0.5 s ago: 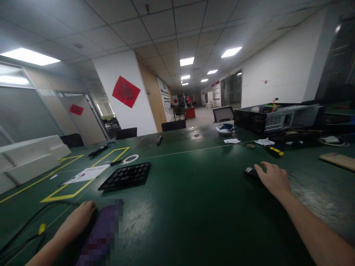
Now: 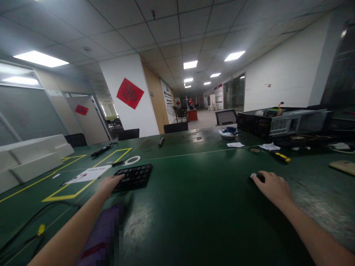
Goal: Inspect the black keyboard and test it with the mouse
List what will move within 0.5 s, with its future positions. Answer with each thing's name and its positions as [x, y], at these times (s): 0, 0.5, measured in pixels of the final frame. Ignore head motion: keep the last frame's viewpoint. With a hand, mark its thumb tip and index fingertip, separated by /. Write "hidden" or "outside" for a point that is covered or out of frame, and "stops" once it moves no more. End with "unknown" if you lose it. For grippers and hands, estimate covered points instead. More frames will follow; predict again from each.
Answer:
left hand: [120, 175]/[117, 179] [136, 176]/[129, 179]

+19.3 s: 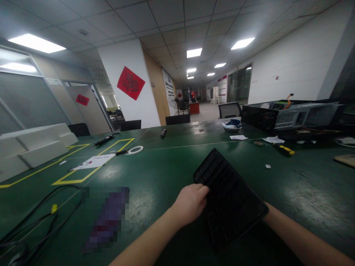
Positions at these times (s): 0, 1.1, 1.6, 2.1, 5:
black keyboard: [229, 198] [229, 197] [229, 197] [210, 179] [158, 158]
left hand: [203, 198]/[208, 199] [205, 195]/[209, 192] [210, 196]/[207, 186] [195, 180]/[191, 175] [163, 161]/[160, 165]

